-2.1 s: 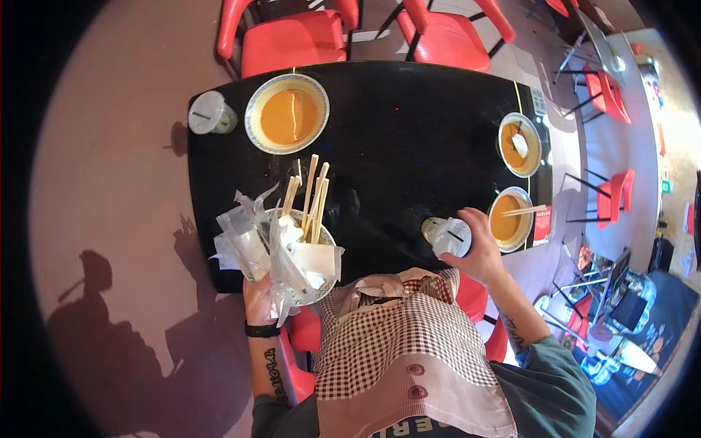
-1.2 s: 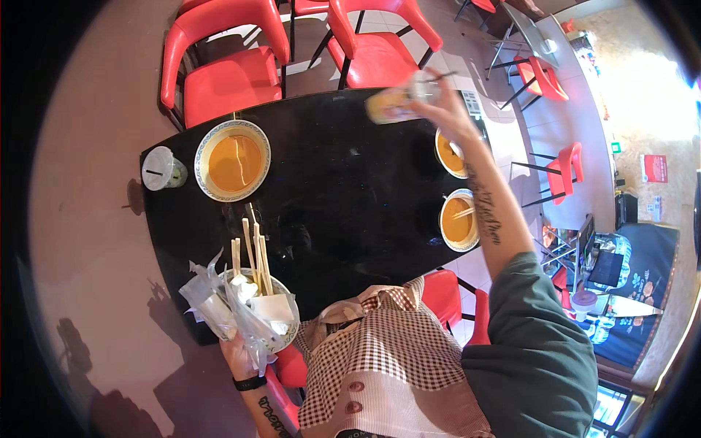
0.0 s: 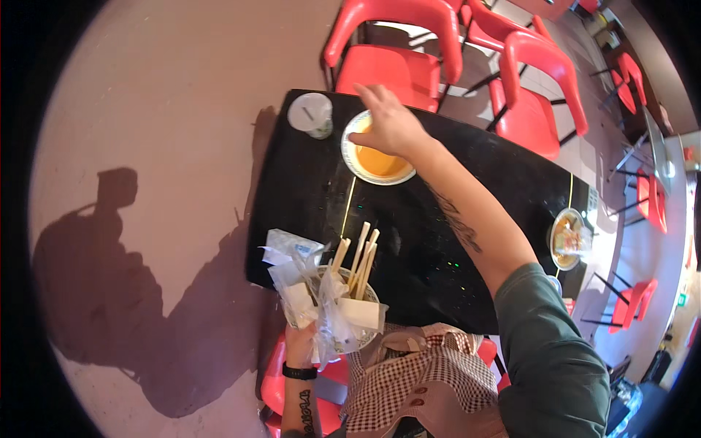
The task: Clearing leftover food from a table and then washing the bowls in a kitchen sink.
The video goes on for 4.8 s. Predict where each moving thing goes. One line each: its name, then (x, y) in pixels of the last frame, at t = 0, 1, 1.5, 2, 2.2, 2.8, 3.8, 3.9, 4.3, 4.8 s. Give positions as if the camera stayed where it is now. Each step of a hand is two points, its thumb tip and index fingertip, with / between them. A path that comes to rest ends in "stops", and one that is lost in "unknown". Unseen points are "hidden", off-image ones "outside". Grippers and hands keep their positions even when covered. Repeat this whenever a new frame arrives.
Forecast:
clear plastic cup with straw: (312, 115) (405, 140) (409, 145) (425, 150) (493, 180) (622, 342) (597, 398) (594, 404) (569, 436) outside
blue-patterned ceramic bowl: (341, 310) (332, 309) (332, 310) (333, 307) (333, 311) (381, 313) (605, 341) (613, 349) (610, 381) (578, 432)
blue-patterned ceramic bowl: (379, 153) (379, 153) (394, 157) (408, 162) (473, 194) (610, 346) (591, 393) (589, 400) (568, 429) outside
bunch of wooden chopsticks: (358, 261) (358, 264) (359, 264) (363, 264) (368, 263) (422, 232) (619, 322) (624, 336) (609, 387) outside
plastic wrappers and napkins: (314, 296) (315, 295) (315, 294) (312, 293) (310, 295) (359, 293) (615, 327) (622, 337) (615, 377) (583, 429)
left hand: (320, 320)/(309, 300) (314, 320)/(306, 297) (315, 317)/(306, 296) (310, 312)/(306, 290) (309, 316)/(308, 288) (369, 338)/(364, 321) (608, 342)/(607, 335) (617, 349)/(616, 342) (619, 376)/(617, 370) (586, 429)/(583, 426)
right hand: (359, 137)/(367, 88) (414, 132)/(419, 113) (425, 174)/(420, 160) (434, 188)/(432, 163) (490, 221)/(488, 188) (597, 364)/(605, 334) (581, 414)/(584, 402) (579, 420)/(583, 409) outside/(563, 436) outside

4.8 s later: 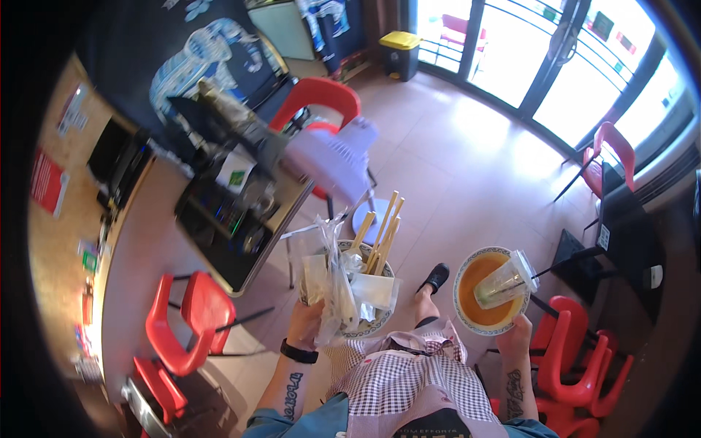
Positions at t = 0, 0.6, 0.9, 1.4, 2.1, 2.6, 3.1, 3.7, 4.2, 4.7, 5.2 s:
clear plastic cup with straw: (505, 279) (512, 118) (464, 60) (364, 28) (280, 25) (270, 5) (252, 10) (215, 30) (181, 54) (147, 87) (122, 125)
blue-patterned ceramic bowl: (350, 289) (411, 144) (395, 89) (342, 68) (297, 32) (274, 20) (238, 28) (205, 46) (174, 69) (149, 97) (130, 129)
blue-patterned ceramic bowl: (491, 291) (502, 130) (460, 69) (365, 31) (281, 25) (270, 5) (250, 11) (215, 29) (181, 53) (147, 85) (122, 123)
bunch of wooden chopsticks: (380, 234) (424, 110) (401, 66) (330, 57) (292, 27) (270, 16) (235, 25) (198, 47) (166, 72) (140, 104) (122, 138)
plastic wrappers and napkins: (332, 281) (392, 134) (384, 87) (332, 69) (289, 35) (268, 22) (234, 30) (202, 48) (172, 71) (147, 99) (128, 131)
left hand: (327, 298)/(328, 284) (391, 139)/(389, 146) (381, 88)/(379, 92) (345, 69)/(340, 71) (292, 33)/(287, 39) (270, 21)/(268, 25) (235, 29)/(235, 32) (204, 45)/(204, 48) (174, 68)/(174, 70) (149, 95)/(149, 98) (130, 126)/(130, 130)
right hand: (516, 317)/(506, 295) (529, 135)/(517, 130) (481, 66)/(471, 67) (380, 25)/(370, 29) (292, 20)/(287, 25) (279, 1)/(275, 5) (258, 6)/(256, 9) (221, 24)/(219, 27) (187, 48)/(185, 52) (151, 81)/(148, 86) (124, 118)/(124, 122)

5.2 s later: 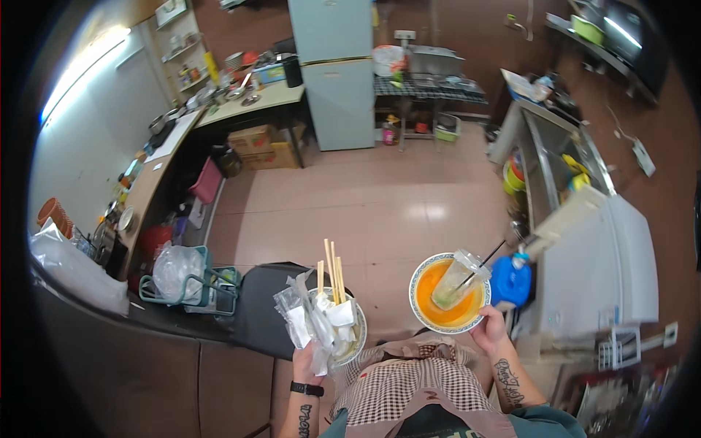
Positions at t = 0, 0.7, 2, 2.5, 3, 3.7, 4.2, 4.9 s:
clear plastic cup with straw: (459, 280) (312, 142) (230, 254) (268, 302) hidden hidden hidden hidden
blue-patterned ceramic bowl: (329, 326) (277, 229) (285, 260) (298, 298) (310, 289) (318, 258) (401, 180) (479, 122)
blue-patterned ceramic bowl: (449, 292) (319, 156) (241, 251) (262, 287) (263, 280) (262, 263) (365, 229) (527, 156)
bunch of wooden chopsticks: (332, 272) (248, 208) (263, 279) hidden hidden hidden hidden hidden
plastic wrappers and napkins: (310, 319) (263, 239) (291, 261) (290, 297) hidden hidden hidden hidden
left hand: (314, 340)/(312, 326) (277, 241)/(271, 245) (302, 273)/(294, 271) (295, 297)/(311, 308) (306, 302)/(316, 311) (335, 244)/(328, 253) (401, 160)/(401, 174) (470, 110)/(472, 119)
right hand: (480, 310)/(467, 293) (336, 138)/(323, 142) (231, 229)/(230, 244) (257, 279)/(247, 288) (259, 283)/(245, 288) (243, 250)/(253, 259) (346, 230)/(357, 236) (529, 161)/(529, 163)

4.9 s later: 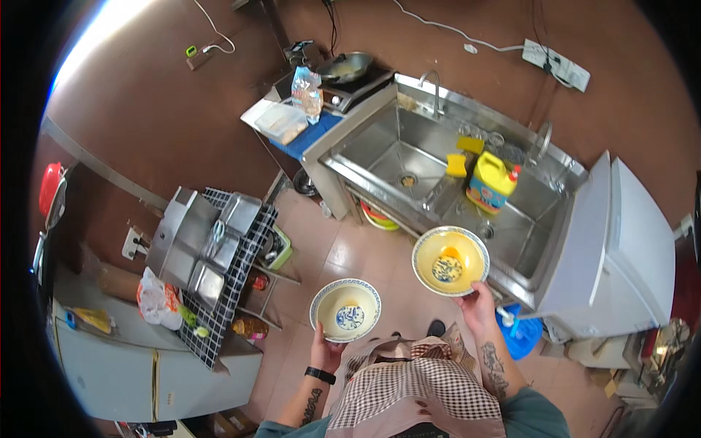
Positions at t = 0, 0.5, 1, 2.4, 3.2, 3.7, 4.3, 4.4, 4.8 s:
blue-patterned ceramic bowl: (345, 310) (326, 189) (380, 150) (420, 150) (408, 151) (398, 140) (401, 137) (402, 140) (405, 142)
blue-patterned ceramic bowl: (450, 261) (406, 174) (410, 195) (412, 168) (404, 160) stops
yellow and green sponge: (457, 165) (457, 165) (457, 165) (457, 165) (421, 144) (401, 146) (396, 148) (405, 154) (407, 164)
left hand: (317, 321)/(330, 314) (306, 193)/(305, 193) (370, 145)/(369, 150) (416, 151)/(410, 146) (399, 135)/(404, 148) (388, 129)/(393, 140) (396, 124)/(399, 136) (396, 125)/(400, 137) (404, 143)/(400, 139)
right hand: (473, 281)/(468, 272) (416, 183)/(420, 187) (422, 214)/(429, 217) (410, 191)/(417, 189) (412, 154)/(420, 148) (402, 151)/(407, 146) (397, 147)/(404, 150) (402, 152)/(412, 153) (405, 163)/(411, 163)

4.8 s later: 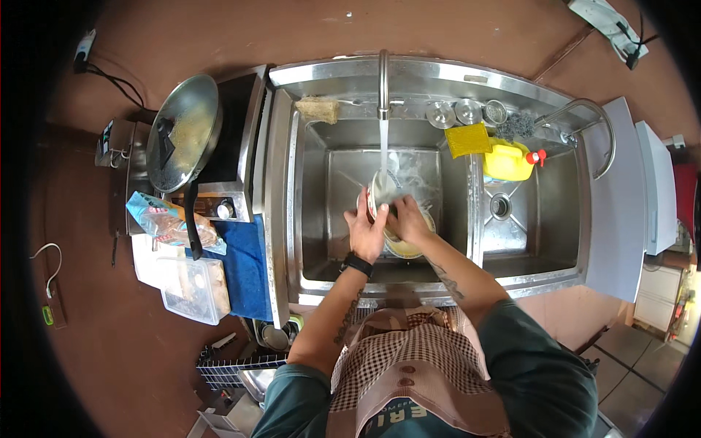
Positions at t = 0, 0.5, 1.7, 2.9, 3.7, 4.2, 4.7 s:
blue-patterned ceramic bowl: (381, 199) (385, 199) (387, 181) (368, 163) (372, 181) (355, 188) (356, 186)
yellow and green sponge: (392, 211) (389, 185) (389, 163) (399, 191) (387, 198) (375, 155) (406, 184)
left hand: (386, 208)/(363, 191) (361, 188)/(366, 186) (391, 193)/(373, 149) (346, 181)/(347, 176) (337, 184)/(349, 174) (322, 188)/(331, 179) (348, 185)/(350, 183)
right hand: (387, 212)/(391, 200) (385, 192)/(389, 181) (394, 171)/(391, 154) (397, 175)/(397, 170) (394, 202)/(383, 178) (371, 148)/(372, 151) (409, 173)/(408, 162)

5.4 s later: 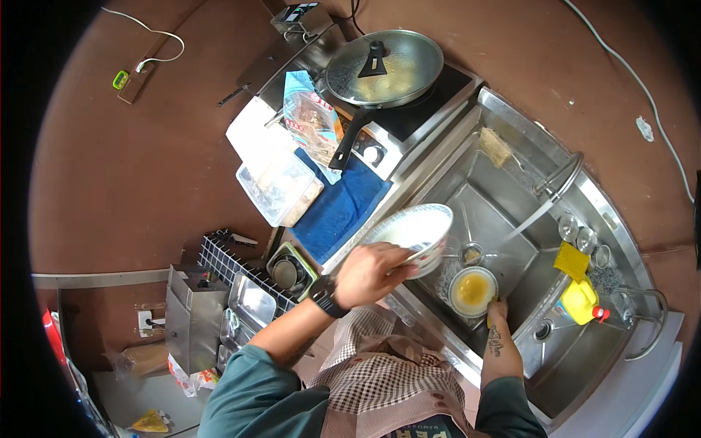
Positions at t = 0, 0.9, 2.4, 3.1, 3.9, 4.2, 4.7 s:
blue-patterned ceramic bowl: (410, 239) (335, 213) stops
blue-patterned ceramic bowl: (473, 291) (475, 269) (506, 251) (500, 245) (494, 250) (495, 242) (502, 215)
yellow and green sponge: hidden (493, 291) (514, 233) (482, 273) (532, 234) (527, 219) (484, 228)
left hand: (412, 269)/(407, 260) (412, 273)/(413, 267) (498, 232)/(492, 225) (493, 223)/(484, 214) (463, 232)/(476, 240) (465, 232)/(476, 233) (475, 199)/(491, 206)
right hand: (489, 300)/(497, 299) (491, 285)/(495, 286) (509, 240)/(520, 231) (486, 266)/(487, 260) (532, 243)/(532, 230) (529, 223)/(520, 217) (479, 245)/(495, 220)

